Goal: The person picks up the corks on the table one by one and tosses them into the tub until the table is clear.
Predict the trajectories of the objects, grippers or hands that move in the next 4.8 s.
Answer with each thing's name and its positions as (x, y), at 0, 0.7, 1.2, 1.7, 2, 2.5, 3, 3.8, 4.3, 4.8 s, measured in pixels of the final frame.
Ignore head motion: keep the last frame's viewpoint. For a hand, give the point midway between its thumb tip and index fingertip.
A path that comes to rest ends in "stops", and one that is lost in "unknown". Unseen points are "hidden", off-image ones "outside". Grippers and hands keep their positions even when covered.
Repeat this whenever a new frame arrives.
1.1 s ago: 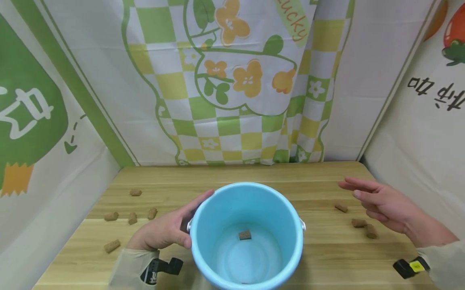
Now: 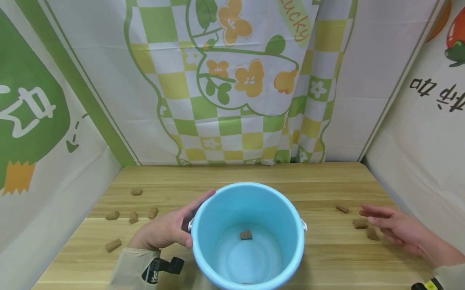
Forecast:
brown cork: (372, 233) (372, 233) (371, 233) (371, 232) (371, 230) (370, 224) (362, 204) (335, 188) (318, 186) (299, 194)
right hand: (356, 210) (360, 219) (360, 223) (358, 226) (358, 224) (362, 217) (356, 200) (330, 184) (314, 183) (294, 190)

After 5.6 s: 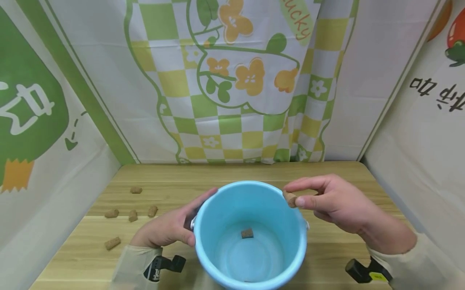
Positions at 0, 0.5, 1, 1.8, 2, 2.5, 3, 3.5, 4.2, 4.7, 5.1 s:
brown cork: (290, 199) (227, 272) stops
right hand: (283, 194) (282, 195) (291, 191) (336, 182) (344, 184) (351, 192) (356, 201) (356, 209) (349, 215) (346, 217) (345, 216)

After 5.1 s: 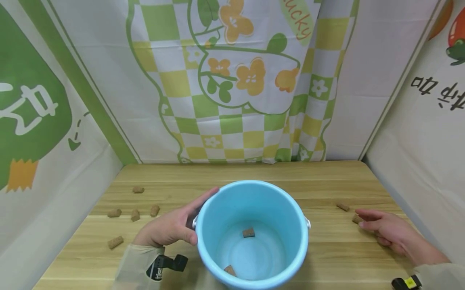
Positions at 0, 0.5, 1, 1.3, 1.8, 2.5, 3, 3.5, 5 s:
brown cork: (357, 220) (357, 220) (359, 218) (360, 217) (360, 199) (342, 184) (319, 184) (301, 192) (267, 240)
right hand: (346, 215) (346, 216) (346, 214) (349, 211) (351, 193) (334, 178) (311, 181) (294, 188) (283, 198)

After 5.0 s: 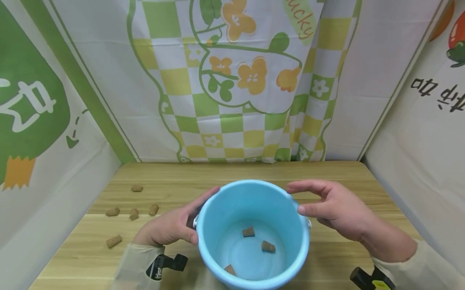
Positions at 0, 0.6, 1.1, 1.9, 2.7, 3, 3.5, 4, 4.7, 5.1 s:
brown cork: (342, 206) (342, 206) (342, 206) (342, 206) (342, 206) (342, 206) (341, 206) (341, 206) (343, 204) (339, 195)
right hand: (284, 198) (304, 178) (322, 168) (341, 179) (341, 195) (337, 197) (333, 201) (333, 202) (334, 200) (332, 191)

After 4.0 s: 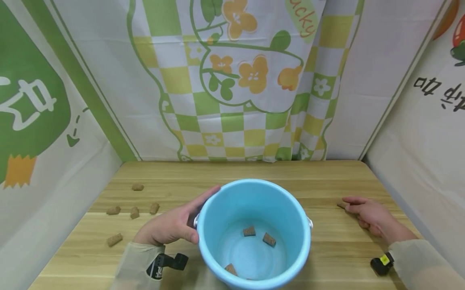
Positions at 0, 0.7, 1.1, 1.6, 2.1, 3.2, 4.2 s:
brown cork: (342, 205) (344, 204) (340, 195) (330, 184) (322, 176) (289, 195) (277, 260)
right hand: (334, 201) (335, 199) (334, 190) (323, 180) (316, 172) (282, 191) (275, 202)

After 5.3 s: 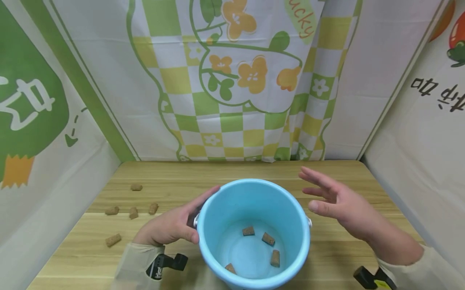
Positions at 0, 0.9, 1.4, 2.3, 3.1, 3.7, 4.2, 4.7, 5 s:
left hand: (205, 206) (206, 207) (206, 208) (196, 200) (161, 183) (124, 188) (109, 203) (104, 225) (101, 235)
right hand: (296, 185) (288, 211) stops

